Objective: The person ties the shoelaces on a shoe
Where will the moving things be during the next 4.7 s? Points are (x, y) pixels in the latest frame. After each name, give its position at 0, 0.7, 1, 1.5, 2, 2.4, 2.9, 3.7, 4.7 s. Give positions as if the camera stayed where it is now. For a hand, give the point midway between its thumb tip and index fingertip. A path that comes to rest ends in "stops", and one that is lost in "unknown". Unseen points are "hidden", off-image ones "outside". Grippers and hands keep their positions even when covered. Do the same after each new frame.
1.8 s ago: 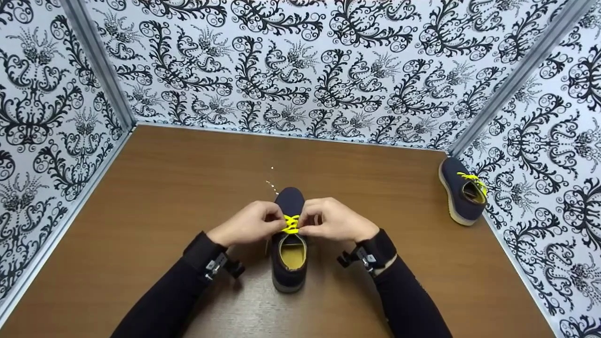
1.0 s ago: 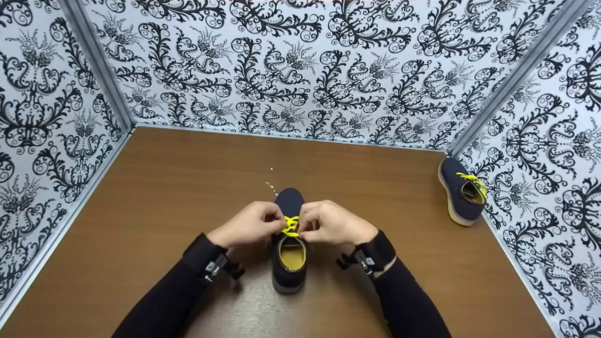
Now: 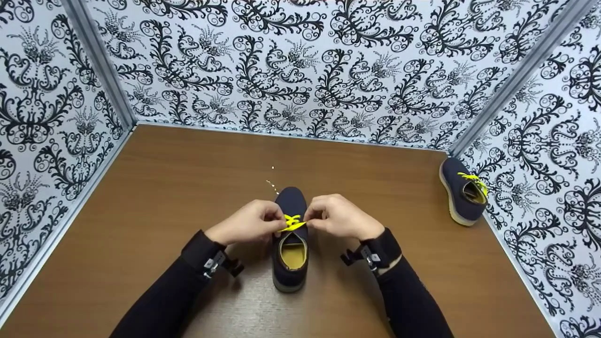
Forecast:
right hand: (308, 226) (302, 222) (303, 220) (300, 218) (298, 217) (298, 216) (299, 219) (296, 224) (295, 224)

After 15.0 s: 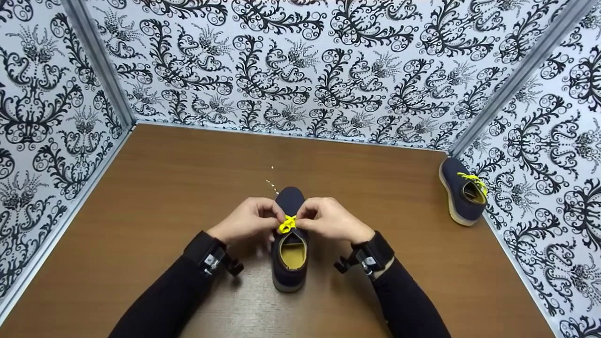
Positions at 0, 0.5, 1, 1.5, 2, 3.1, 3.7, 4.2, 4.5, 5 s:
right hand: (298, 225) (298, 225) (297, 226) (298, 227) (298, 227) (298, 232) (299, 230) (304, 228) (306, 229) (309, 230)

